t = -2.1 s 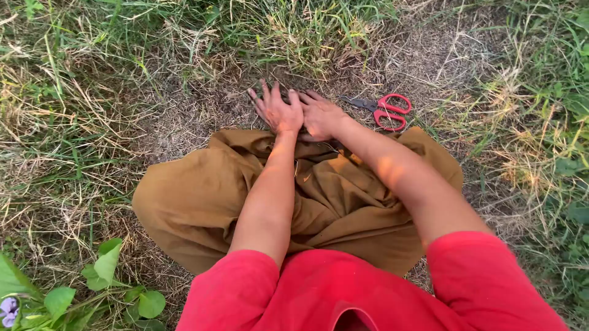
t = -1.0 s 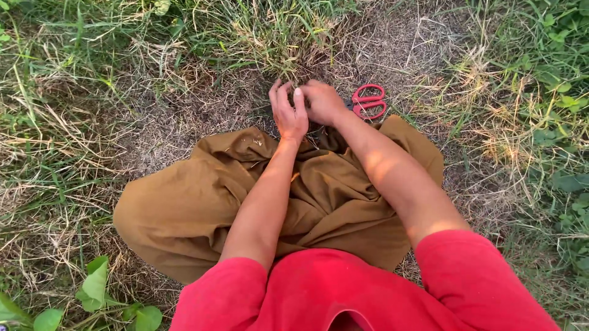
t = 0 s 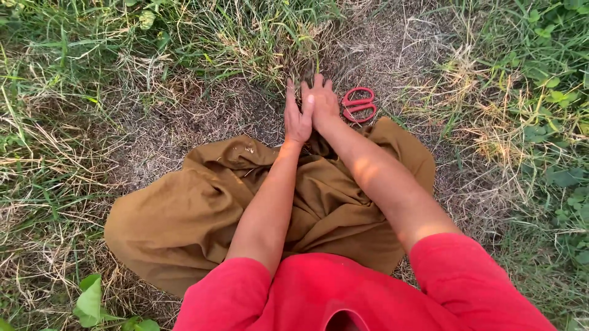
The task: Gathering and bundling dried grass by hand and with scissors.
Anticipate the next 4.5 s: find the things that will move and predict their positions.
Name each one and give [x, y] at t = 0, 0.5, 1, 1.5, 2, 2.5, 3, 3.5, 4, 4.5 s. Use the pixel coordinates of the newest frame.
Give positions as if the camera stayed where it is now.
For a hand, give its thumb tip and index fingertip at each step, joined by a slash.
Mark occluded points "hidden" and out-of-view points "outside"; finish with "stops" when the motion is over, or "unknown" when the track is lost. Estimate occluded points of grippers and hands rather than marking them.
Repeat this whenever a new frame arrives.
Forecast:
red-handled scissors: [347, 107] [347, 107] [347, 107] [347, 107] [347, 107] [347, 107] [347, 107] [352, 114] [369, 100] [363, 101]
bunch of dried grass clippings: [300, 90] [333, 70] [427, 69] [560, 104] hidden hidden hidden hidden hidden hidden
left hand: [312, 98]/[289, 79] [350, 81]/[329, 65] [428, 87]/[413, 59] [529, 116]/[530, 81] [547, 130]/[546, 114] [342, 111]/[345, 92] [309, 109]/[306, 106] [333, 100]/[330, 86] [321, 87]/[322, 85] [320, 82]/[321, 81]
right hand: [306, 97]/[305, 84] [328, 76]/[330, 63] [411, 85]/[412, 73] [540, 112]/[562, 97] outside [332, 92]/[362, 50] [346, 91]/[348, 83] [372, 113]/[371, 109] [376, 114]/[382, 92] [375, 109]/[382, 98]

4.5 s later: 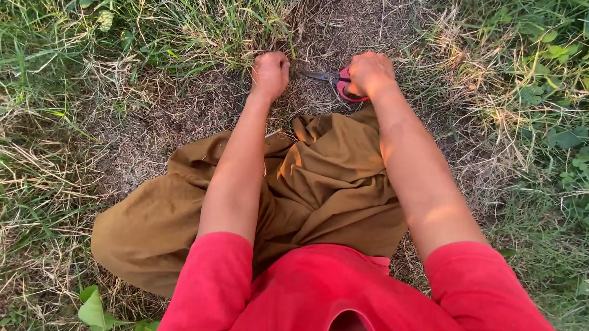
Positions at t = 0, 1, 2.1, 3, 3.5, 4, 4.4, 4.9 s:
red-handled scissors: [341, 79] [313, 81] [300, 79] [295, 89] [293, 91] [291, 85] [308, 82] [309, 79]
left hand: [286, 64]/[287, 64] [253, 72]/[243, 57] [234, 73]/[233, 63] [232, 72]/[228, 57] [230, 68]/[225, 62] [228, 72]/[224, 61] [276, 65]/[275, 56] [255, 53]/[238, 36]
right hand: [349, 87]/[356, 74] [309, 99]/[315, 73] [301, 89]/[314, 84] [287, 104]/[313, 96] [288, 105]/[312, 99] [293, 96]/[310, 91] [297, 97]/[324, 89] [300, 91]/[330, 89]

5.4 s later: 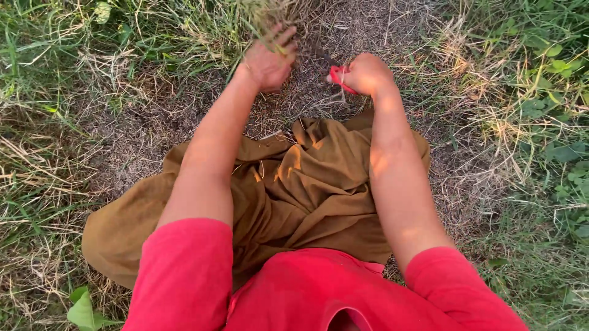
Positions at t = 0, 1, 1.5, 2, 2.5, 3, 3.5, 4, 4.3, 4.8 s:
red-handled scissors: [339, 72] [315, 69] [314, 73] [307, 79] [324, 75] [307, 76] [319, 79] [310, 79] [304, 78] [316, 79]
left hand: [290, 66]/[288, 55] [259, 58]/[255, 37] [252, 56]/[258, 33] [255, 57]/[259, 35] [253, 56]/[256, 35] [251, 50]/[251, 35] [248, 52]/[248, 36] [254, 50]/[256, 31] [253, 48]/[256, 30] [254, 49]/[255, 20]
right hand: [328, 79]/[353, 85] [313, 81]/[328, 66] [311, 88]/[327, 71] [310, 90]/[321, 82] [316, 84]/[335, 87] [307, 85]/[316, 75] [314, 90]/[330, 89] [309, 90]/[324, 82] [307, 89]/[320, 86] [308, 92]/[327, 76]

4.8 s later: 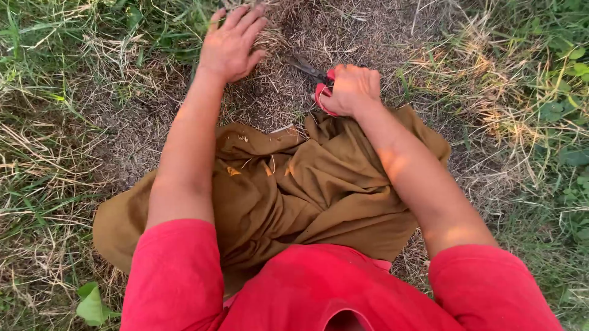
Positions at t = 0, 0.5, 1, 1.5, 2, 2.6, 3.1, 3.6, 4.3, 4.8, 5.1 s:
red-handled scissors: [325, 79] [311, 75] [320, 75] [312, 73] [318, 82] [313, 85] [338, 81] [337, 75] [312, 87] [325, 88] [311, 82]
left hand: [261, 47]/[262, 16] [255, 42]/[257, 15] [251, 37]/[252, 12] [251, 38]/[251, 13] [250, 36]/[249, 11] [248, 36]/[251, 18] [266, 58]/[262, 32] [271, 75]/[282, 56] [267, 44]/[282, 29] [259, 34]/[264, 12] [259, 30]/[264, 11]
right hand: [316, 93]/[337, 76] [320, 88]/[326, 82] [315, 86]/[332, 72] [319, 88]/[318, 74] [314, 95]/[331, 75] [316, 95]/[327, 92] [324, 94]/[349, 85] [329, 87]/[354, 81] [316, 96]/[325, 94] [318, 102]/[338, 85] [316, 92]/[327, 81]

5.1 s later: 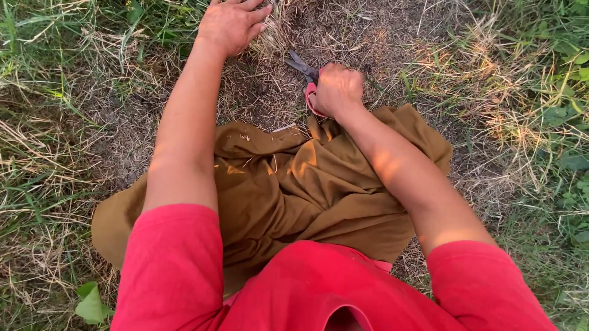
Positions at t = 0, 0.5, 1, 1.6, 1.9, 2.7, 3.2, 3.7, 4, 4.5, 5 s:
red-handled scissors: [315, 78] [322, 84] [320, 80] [332, 83] [319, 75] [316, 85] [306, 77] [312, 79] [317, 78] [308, 80] [312, 81]
left hand: [264, 25]/[269, 6] [261, 21]/[267, 2] [239, 46]/[251, 19] [238, 26]/[250, 14] [239, 28]/[248, 13] [242, 26]/[252, 10] [244, 29]/[256, 15] [238, 29]/[253, 12] [266, 43]/[260, 20] [254, 24]/[253, 17] [256, 27]/[256, 20]
right hand: [319, 88]/[331, 77] [313, 100]/[339, 95] [319, 95]/[332, 77] [324, 97]/[339, 79] [319, 94]/[326, 69] [309, 100]/[336, 96] [310, 89]/[321, 72] [315, 91]/[326, 86] [309, 91]/[334, 92] [310, 90]/[322, 73] [304, 94]/[325, 94]

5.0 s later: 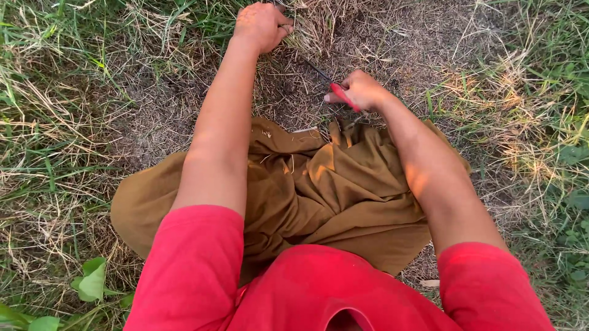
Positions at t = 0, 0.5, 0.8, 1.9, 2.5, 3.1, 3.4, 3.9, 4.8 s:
red-handled scissors: [336, 88] [341, 90] [332, 90] [334, 89] [359, 85] [355, 85] stops
left hand: [290, 30]/[291, 23] [287, 30]/[287, 24] [287, 30]/[288, 25] [291, 48]/[285, 27] [302, 43]/[307, 29] [302, 44]/[320, 35] [301, 45]/[322, 34] [299, 41]/[316, 35] [299, 43]/[311, 28]
right hand: [328, 100]/[347, 103] [340, 102]/[352, 81] [334, 96]/[348, 90] [336, 93]/[347, 88] [355, 95]/[365, 79] [357, 98]/[365, 83] [353, 99]/[361, 88] [340, 95]/[353, 106] [342, 95]/[353, 106]

